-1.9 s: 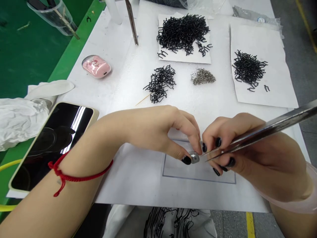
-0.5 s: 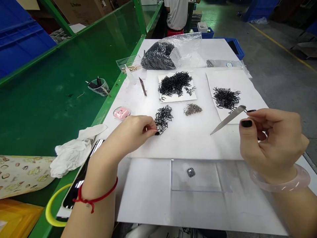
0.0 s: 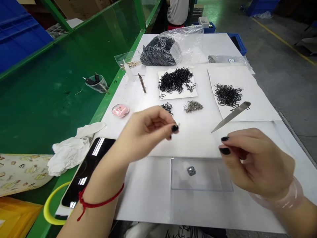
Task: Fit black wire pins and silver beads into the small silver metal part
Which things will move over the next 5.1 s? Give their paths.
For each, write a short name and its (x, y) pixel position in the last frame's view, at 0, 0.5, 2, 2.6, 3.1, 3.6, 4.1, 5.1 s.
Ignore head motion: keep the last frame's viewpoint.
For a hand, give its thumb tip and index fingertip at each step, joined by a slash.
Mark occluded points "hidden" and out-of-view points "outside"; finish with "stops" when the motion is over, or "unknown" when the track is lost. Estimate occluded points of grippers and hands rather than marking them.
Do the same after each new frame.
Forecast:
black U-shaped wire pin: (233, 131) (215, 157) (213, 153) (216, 164) (211, 161) (212, 161) (212, 159) (225, 165)
left hand: (176, 129)/(173, 129) (216, 164)/(204, 158) (193, 157)/(198, 159) (192, 172)/(200, 171) (193, 176)/(199, 170) (191, 174)/(198, 169) (198, 159)/(197, 151) (190, 174)/(197, 170)
right hand: (221, 149)/(221, 147) (209, 166)/(213, 167) (207, 159)/(198, 162) (210, 168)/(200, 179) (204, 166)/(196, 176) (205, 167)/(196, 179) (204, 164)/(195, 178) (205, 167)/(208, 186)

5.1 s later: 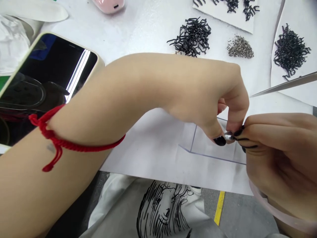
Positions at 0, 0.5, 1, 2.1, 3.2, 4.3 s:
small silver metal part: (229, 137) (228, 136) (230, 136) (278, 130) stops
black U-shaped wire pin: (239, 138) (236, 138) hidden outside hidden outside
left hand: (215, 138)/(228, 134) (218, 140)/(228, 135) (218, 139)/(239, 134) (263, 115)/(309, 124) (255, 123)/outside unknown
right hand: (249, 133)/(242, 157) (247, 134)/(243, 148) unknown

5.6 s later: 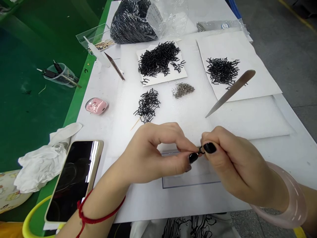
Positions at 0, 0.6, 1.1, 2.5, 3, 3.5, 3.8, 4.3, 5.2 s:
metal tweezers: (231, 93) (231, 93) (231, 93) (218, 79) (218, 84) (218, 89) (220, 86) (213, 90) (220, 88)
black U-shaped wire pin: (201, 151) (201, 153) (242, 82) stops
left hand: (189, 157)/(202, 160) (191, 160)/(207, 166) (189, 149)/(197, 154) (188, 186)/(197, 168) (190, 180)/(199, 171) (187, 181)/(195, 167) (181, 180)/(190, 169) stops
right hand: (204, 148)/(207, 161) (204, 152)/(213, 164) (264, 109)/(253, 127) (203, 100)/(204, 101) unknown

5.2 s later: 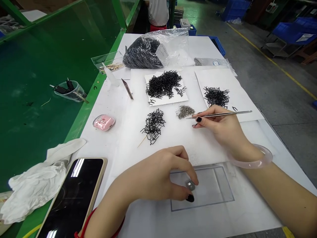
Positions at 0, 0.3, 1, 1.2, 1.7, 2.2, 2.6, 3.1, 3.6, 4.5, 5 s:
metal tweezers: (219, 115) (241, 154) (236, 169) (235, 168) (236, 170) (235, 151) (222, 109) (211, 112) (212, 111) (242, 168) (242, 167)
left hand: (190, 202)/(198, 188) (189, 200)/(197, 185) (188, 198)/(195, 186) (189, 197)/(196, 187) (189, 197)/(196, 187) (190, 198)/(199, 187) (190, 200)/(198, 187) (195, 209)/(199, 187) (198, 208)/(198, 186) (189, 200)/(196, 186) (190, 202)/(196, 186)
right hand: (197, 118)/(200, 118) (213, 180)/(220, 177) (210, 184)/(213, 187) (209, 182)/(213, 187) (209, 185)/(214, 188) (213, 166)/(218, 163) (193, 117)/(195, 115) (189, 114)/(190, 115) (190, 113)/(191, 114) (209, 186)/(213, 191) (209, 186)/(212, 187)

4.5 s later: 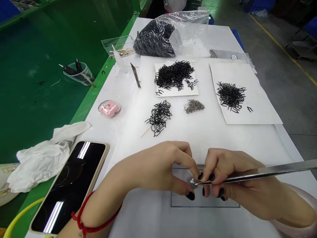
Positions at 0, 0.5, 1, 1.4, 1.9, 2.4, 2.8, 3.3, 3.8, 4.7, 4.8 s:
metal tweezers: (258, 175) (259, 173) (246, 109) (224, 106) (234, 105) (228, 106) (257, 106) (260, 175) (264, 179) (261, 180) (262, 180)
left hand: (189, 198)/(198, 185) (190, 200)/(198, 185) (192, 199)/(201, 185) (193, 204)/(202, 186) (195, 209)/(201, 185) (197, 206)/(201, 185) (196, 204)/(200, 185) (190, 199)/(199, 184) stops
right hand: (214, 188)/(219, 195) (214, 188)/(219, 190) (211, 114)/(215, 114) (198, 107)/(198, 107) (208, 105)/(207, 106) (204, 108)/(203, 108) (220, 114)/(217, 113) (215, 191)/(217, 193) (216, 187)/(219, 194) (216, 191)/(220, 193) (215, 190)/(220, 193)

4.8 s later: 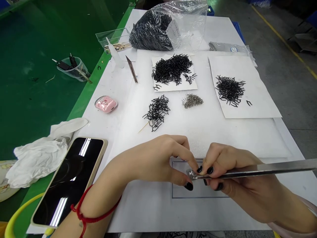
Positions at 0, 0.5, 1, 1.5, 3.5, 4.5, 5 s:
metal tweezers: (258, 171) (258, 171) (278, 118) (226, 97) (239, 138) (239, 155) (240, 156)
small silver metal part: (192, 174) (192, 174) (192, 175) (190, 175) (192, 181) stops
right hand: (212, 182)/(216, 185) (218, 204)/(210, 179) (232, 126)/(236, 124) (198, 101)/(198, 102) (209, 153)/(193, 145) (211, 169)/(206, 178) (211, 171)/(208, 184)

